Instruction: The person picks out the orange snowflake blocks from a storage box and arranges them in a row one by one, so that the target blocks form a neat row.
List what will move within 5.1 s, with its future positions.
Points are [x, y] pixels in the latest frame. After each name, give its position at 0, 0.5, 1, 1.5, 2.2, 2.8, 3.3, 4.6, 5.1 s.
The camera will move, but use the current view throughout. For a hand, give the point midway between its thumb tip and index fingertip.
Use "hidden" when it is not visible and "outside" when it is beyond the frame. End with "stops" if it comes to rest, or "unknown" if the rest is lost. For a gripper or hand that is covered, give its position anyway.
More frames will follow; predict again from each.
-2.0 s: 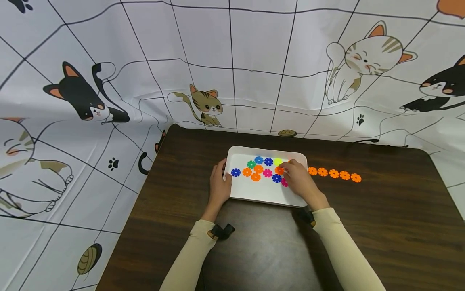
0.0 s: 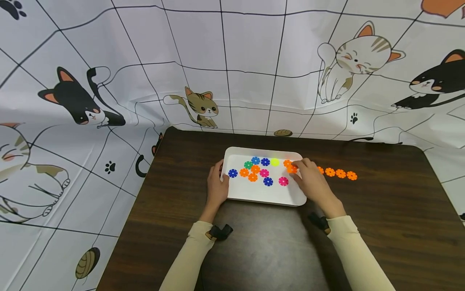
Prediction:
orange snowflake block: [292, 169] [309, 168] [325, 168] [344, 172] [363, 176] stops
right hand: [289, 171] [304, 169] [321, 169] [339, 171] [359, 175] [360, 176] [356, 172] [306, 163] [295, 163]

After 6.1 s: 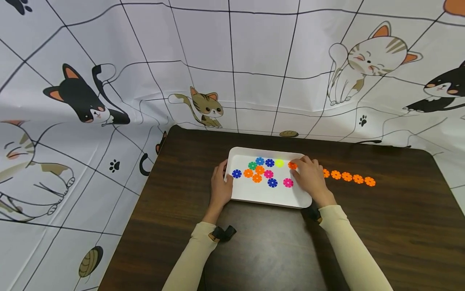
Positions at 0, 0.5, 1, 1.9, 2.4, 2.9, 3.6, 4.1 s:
orange snowflake block: [293, 165] [293, 168] [293, 169] [300, 167] [317, 168] [337, 170] [366, 176] [381, 180]
right hand: [289, 167] [288, 168] [289, 169] [296, 167] [312, 166] [331, 170] [360, 175] [375, 179]

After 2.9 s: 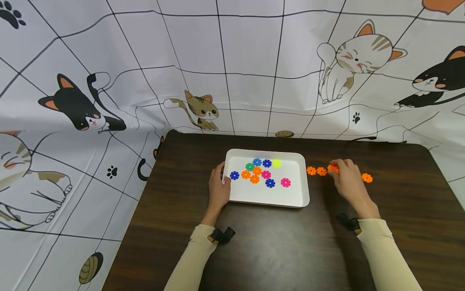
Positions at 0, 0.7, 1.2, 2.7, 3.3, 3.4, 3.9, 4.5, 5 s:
orange snowflake block: [333, 168] [361, 173] [376, 177] [378, 181] stops
right hand: [327, 168] [356, 172] [371, 176] [369, 174] [346, 170] [341, 170] [317, 170] [287, 173] [269, 178]

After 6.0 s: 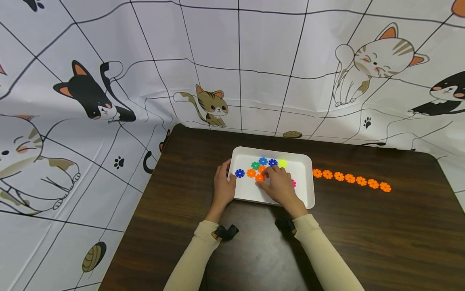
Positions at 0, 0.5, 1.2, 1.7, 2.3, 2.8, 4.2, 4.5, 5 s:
orange snowflake block: [259, 178] [260, 178] [277, 175] [298, 173] [323, 174] [339, 178] [389, 184] [392, 186] [399, 189]
right hand: [258, 180] [258, 180] [275, 177] [295, 176] [320, 175] [335, 179] [386, 184] [392, 186] [398, 189]

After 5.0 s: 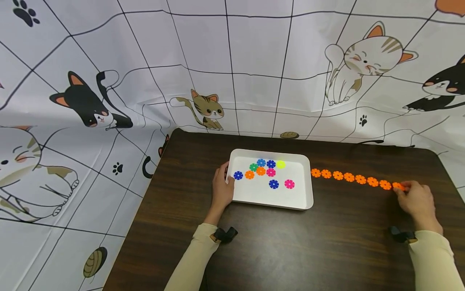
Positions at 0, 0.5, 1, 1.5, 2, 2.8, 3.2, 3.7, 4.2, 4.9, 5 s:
orange snowflake block: [261, 171] [261, 171] [261, 171] [261, 171] [261, 171] [261, 171] [261, 171] [261, 171] [262, 173] [282, 171] [286, 171]
right hand: [398, 187] [392, 184] [360, 172] [330, 169] [300, 166] [265, 172] [260, 173] [258, 173] [261, 174] [280, 173] [284, 173]

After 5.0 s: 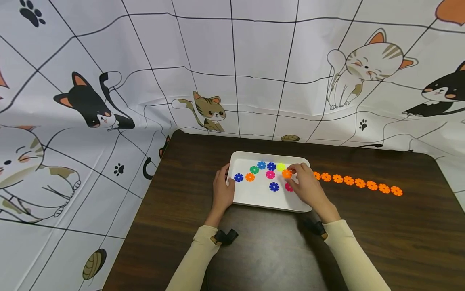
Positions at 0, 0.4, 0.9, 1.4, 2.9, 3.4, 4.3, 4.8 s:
orange snowflake block: [287, 174] [306, 173] [318, 175] [337, 178] [406, 188] [410, 192] stops
right hand: [285, 176] [303, 175] [315, 176] [333, 178] [406, 187] [410, 192] [410, 194] [394, 192]

